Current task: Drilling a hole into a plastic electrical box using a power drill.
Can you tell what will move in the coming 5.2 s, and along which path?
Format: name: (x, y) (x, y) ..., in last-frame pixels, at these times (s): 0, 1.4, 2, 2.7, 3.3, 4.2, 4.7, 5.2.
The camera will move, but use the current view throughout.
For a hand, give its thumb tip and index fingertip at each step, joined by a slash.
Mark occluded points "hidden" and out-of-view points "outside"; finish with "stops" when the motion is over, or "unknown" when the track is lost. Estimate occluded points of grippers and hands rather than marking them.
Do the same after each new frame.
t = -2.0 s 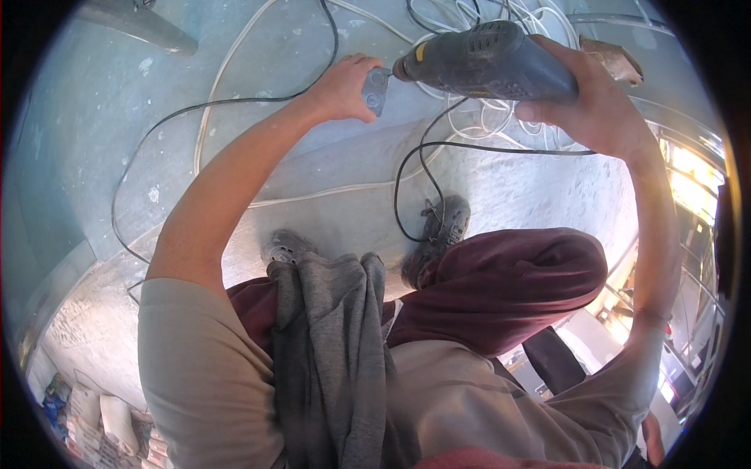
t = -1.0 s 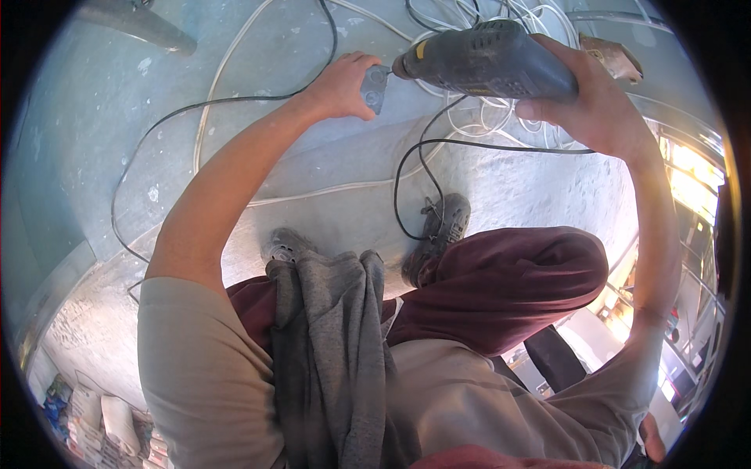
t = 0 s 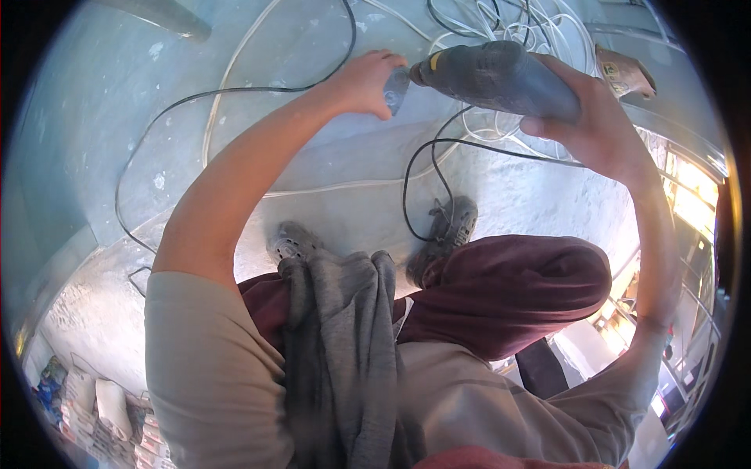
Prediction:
small grey electrical box: (397, 89) (389, 88) (433, 11) (407, 3) (371, 73) (385, 82) stops
grey corded power drill: (499, 80) (567, 111) (589, 135) (570, 134) (566, 129) (544, 128) (536, 124) (532, 119)
left hand: (385, 107)/(403, 63) (380, 110)/(395, 62) (435, 51)/outside (415, 46)/outside (378, 104)/(371, 43) (387, 112)/(382, 53) stops
right hand: (526, 119)/(524, 71) (591, 160)/(591, 133) (601, 182)/(594, 152) (579, 175)/(575, 145) (577, 170)/(572, 141) (559, 172)/(553, 142) (552, 167)/(546, 134) (549, 161)/(544, 134)

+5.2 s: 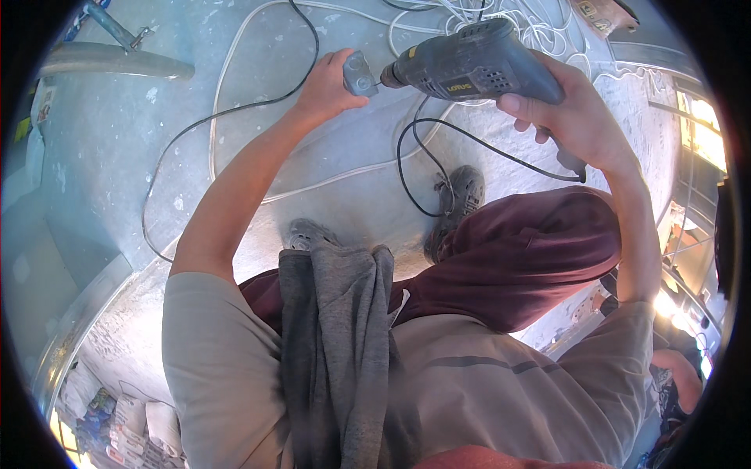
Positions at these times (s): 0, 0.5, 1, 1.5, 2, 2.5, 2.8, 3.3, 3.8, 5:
grey corded power drill: (475, 64) (476, 65) (473, 65) (462, 62) (447, 47) (443, 48) (432, 47) (437, 46) (449, 50) (465, 100)
right hand: (500, 99)/(499, 77) (500, 103)/(497, 70) (502, 105)/(500, 61) (504, 105)/(493, 37) (488, 89)/(478, 17) (490, 84)/(476, 10) (461, 97)/(454, 22) (471, 90)/(466, 32) (488, 86)/(474, 11) (501, 144)/(498, 86)

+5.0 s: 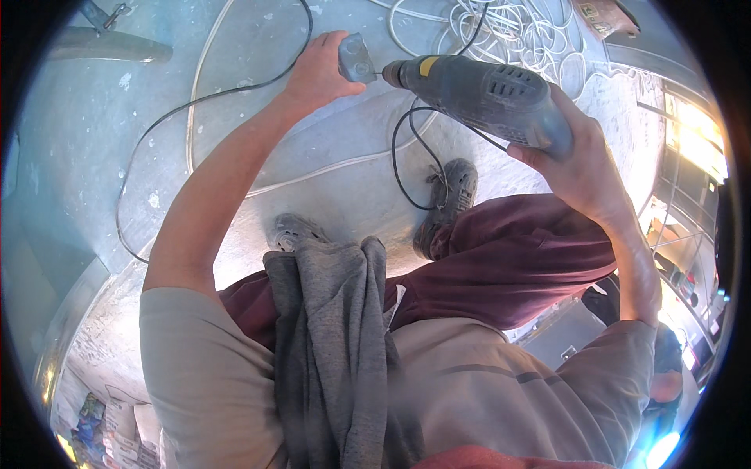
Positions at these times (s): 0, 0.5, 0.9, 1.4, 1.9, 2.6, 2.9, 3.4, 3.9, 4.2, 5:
grey corded power drill: (483, 97) (484, 94) (486, 91) (482, 55) (476, 42) (477, 74) (477, 74) (480, 63) (477, 53) stops
right hand: (518, 148)/(520, 87) (518, 147)/(520, 84) (519, 139)/(521, 79) (527, 105)/(525, 33) (509, 98)/(505, 29) (515, 129)/(514, 48) (516, 132)/(520, 55) (522, 110)/(524, 37) (524, 103)/(528, 28) stops

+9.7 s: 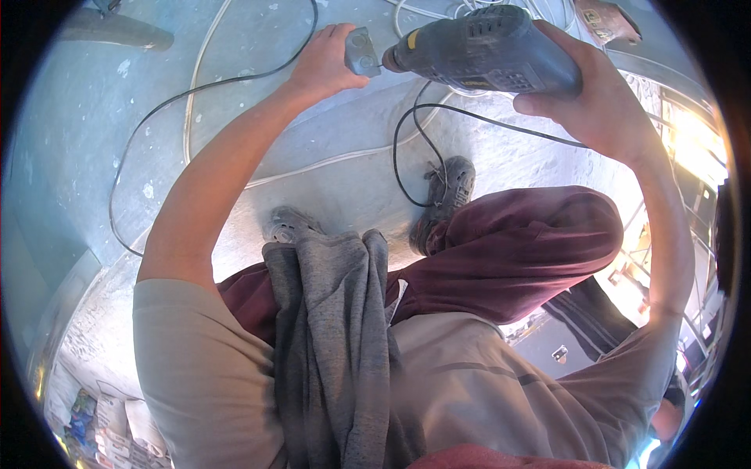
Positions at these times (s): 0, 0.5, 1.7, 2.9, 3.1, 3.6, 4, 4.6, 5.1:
right hand: (529, 103)/(535, 25) (529, 103)/(530, 26) (527, 103)/(529, 25) (528, 103)/(524, 26) (529, 101)/(524, 24) stops

